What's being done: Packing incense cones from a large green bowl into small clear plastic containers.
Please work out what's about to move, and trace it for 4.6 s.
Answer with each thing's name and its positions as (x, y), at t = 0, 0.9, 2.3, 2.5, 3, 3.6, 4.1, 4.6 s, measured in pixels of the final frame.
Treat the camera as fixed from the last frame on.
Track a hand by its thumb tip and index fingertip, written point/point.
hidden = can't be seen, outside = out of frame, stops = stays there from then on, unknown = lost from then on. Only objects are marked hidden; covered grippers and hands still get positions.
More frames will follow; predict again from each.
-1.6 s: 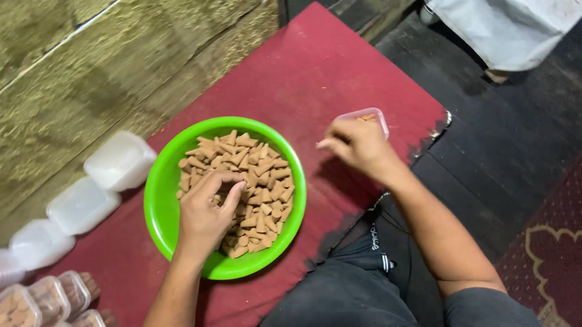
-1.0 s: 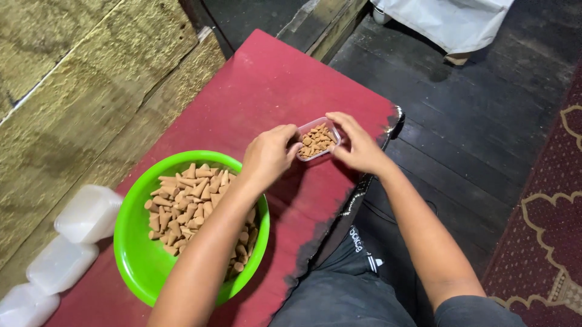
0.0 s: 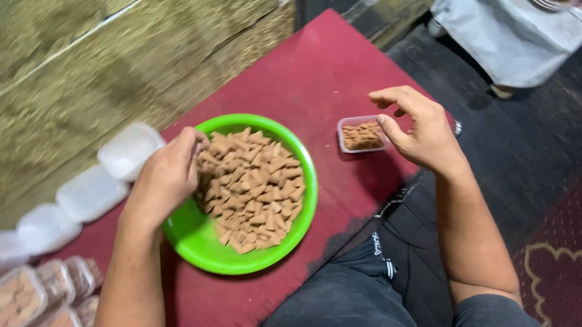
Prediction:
large green bowl of incense cones: (236, 193) (236, 193) (233, 193) (232, 192) (219, 197) (229, 193) (226, 194) (234, 192)
left hand: (197, 151)/(203, 146) (166, 186)/(177, 174) (186, 214)/(188, 216) (183, 214)/(187, 217) (171, 230)/(173, 231) (226, 216)/(223, 208) (183, 231)/(183, 230) (188, 230)/(186, 226)
right hand: (380, 117)/(370, 98) (194, 195)/(211, 191) (218, 209)/(220, 201) (220, 207)/(224, 201) (206, 198)/(210, 196) (209, 164)/(208, 172) (203, 194)/(211, 204) (225, 196)/(231, 202)

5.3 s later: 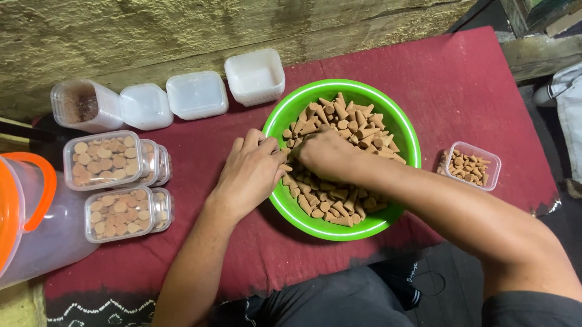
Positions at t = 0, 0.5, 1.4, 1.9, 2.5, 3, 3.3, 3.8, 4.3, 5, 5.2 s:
left hand: (279, 173)/(277, 168) (332, 160)/(340, 141) (454, 163)/(456, 158) (459, 152)/(440, 148) (273, 131)/(280, 119) (271, 132)/(284, 106) (269, 131)/(283, 111) (267, 133)/(282, 115) (265, 135)/(278, 119) (270, 138)/(282, 134) (269, 139)/(283, 134)
right hand: (312, 155)/(317, 164) (324, 162)/(333, 151) (483, 171)/(492, 167) (547, 158)/(530, 158) (341, 172)/(344, 137) (302, 115)/(308, 112) (291, 154)/(293, 135) (326, 185)/(314, 175) (332, 165)/(339, 157) (324, 187)/(304, 184) (325, 177)/(317, 175)

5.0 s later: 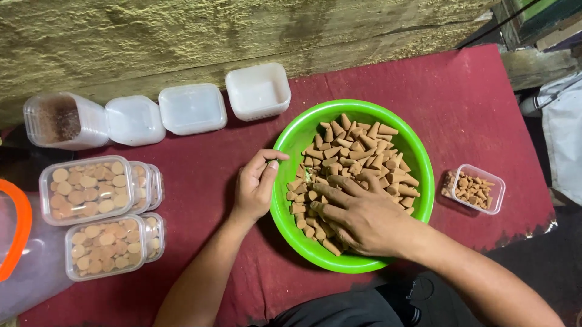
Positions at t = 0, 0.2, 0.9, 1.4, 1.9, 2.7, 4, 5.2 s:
large green bowl of incense cones: (351, 186) (351, 185) (351, 188) (352, 188) (348, 184) (348, 185) (367, 199) (367, 199)
left hand: (274, 164)/(288, 159) (274, 164)/(289, 160) (276, 168)/(287, 159) (294, 172)/(285, 175) (294, 179)/(288, 178) (305, 173)/(297, 173) (385, 188)/(384, 177) (428, 156)/(406, 148)
right hand: (335, 222)/(312, 214) (334, 208)/(324, 204) (308, 161)/(308, 163) (303, 162)/(308, 163) (300, 159)/(305, 162) (326, 144)/(324, 146) (487, 218)/(490, 214) (535, 216)/(540, 211)

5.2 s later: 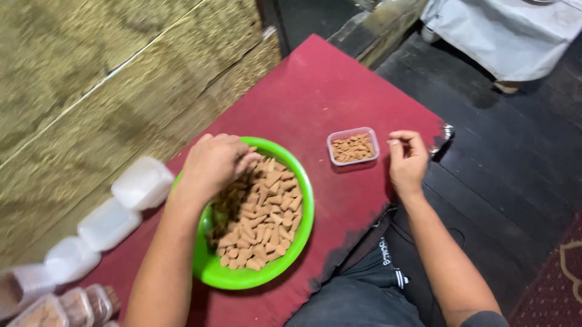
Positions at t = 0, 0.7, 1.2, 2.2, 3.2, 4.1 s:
large green bowl of incense cones: (239, 213) (242, 209) (240, 218) (241, 224) stops
left hand: (257, 156)/(244, 160) (170, 192)/(179, 177) (162, 223)/(169, 208) (163, 240)/(167, 225) stops
right hand: (395, 140)/(392, 134) (206, 215)/(200, 205) (246, 243)/(226, 241) (216, 235)/(213, 239) (197, 232)/(199, 221) (209, 215)/(214, 218)

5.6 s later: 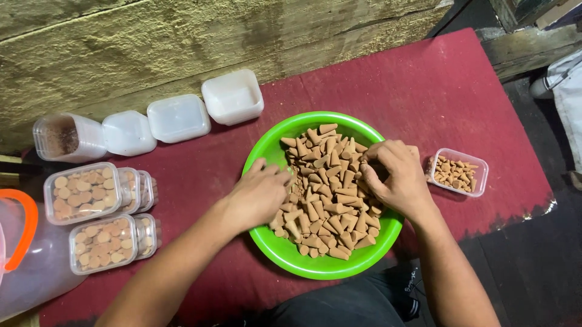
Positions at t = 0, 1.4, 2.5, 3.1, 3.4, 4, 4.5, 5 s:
left hand: (280, 204)/(279, 205) (288, 196)/(288, 187) (297, 183)/(298, 189) (294, 185)/(295, 190) (294, 186)/(296, 194) (293, 189)/(291, 199) (293, 190)/(296, 191) (292, 193)/(293, 193)

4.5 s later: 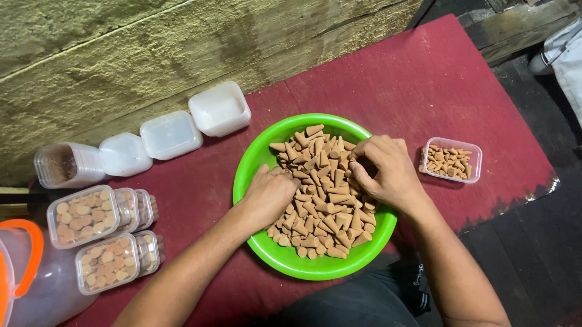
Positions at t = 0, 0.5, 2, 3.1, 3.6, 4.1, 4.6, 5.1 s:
left hand: (288, 193)/(292, 194) (288, 196)/(289, 196) (282, 188)/(293, 186) (295, 176)/(293, 172) (410, 167)/(411, 161) (435, 153)/(441, 150) (379, 164)/(354, 167) (263, 159)/(260, 161)
right hand: (351, 162)/(356, 159) (350, 163)/(357, 159) (349, 162)/(354, 158) (357, 170)/(362, 166) (457, 170)/(461, 163) (486, 172)/(484, 162) (454, 151)/(452, 165) (292, 177)/(300, 175)

